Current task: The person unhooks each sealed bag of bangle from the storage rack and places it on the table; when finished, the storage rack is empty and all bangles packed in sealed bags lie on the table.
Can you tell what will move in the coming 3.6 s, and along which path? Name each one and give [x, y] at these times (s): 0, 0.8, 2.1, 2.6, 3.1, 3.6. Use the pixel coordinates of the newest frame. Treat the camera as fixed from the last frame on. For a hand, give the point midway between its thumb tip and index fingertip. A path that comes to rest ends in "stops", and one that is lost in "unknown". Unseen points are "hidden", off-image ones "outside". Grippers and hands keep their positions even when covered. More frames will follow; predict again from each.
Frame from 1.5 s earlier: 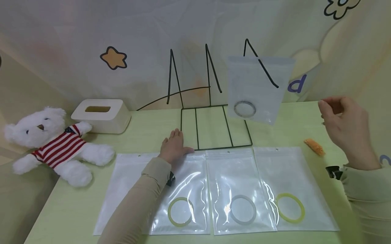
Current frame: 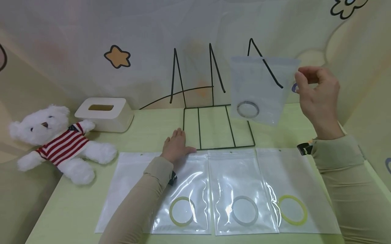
clear sealed bag with dark bangle: [262, 90] [262, 90] [266, 92] [270, 95] [275, 101] [281, 107]
right hand: [292, 76] [291, 74] [293, 75] [297, 77] [305, 82] [313, 87]

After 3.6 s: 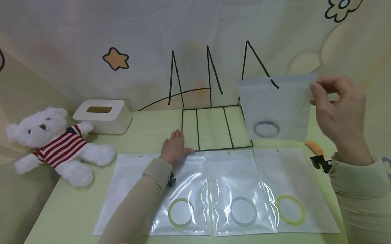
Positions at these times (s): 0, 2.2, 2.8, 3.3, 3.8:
clear sealed bag with dark bangle: [277, 108] [365, 193] [356, 196] [349, 199] hidden
right hand: [308, 88] [386, 148] unknown

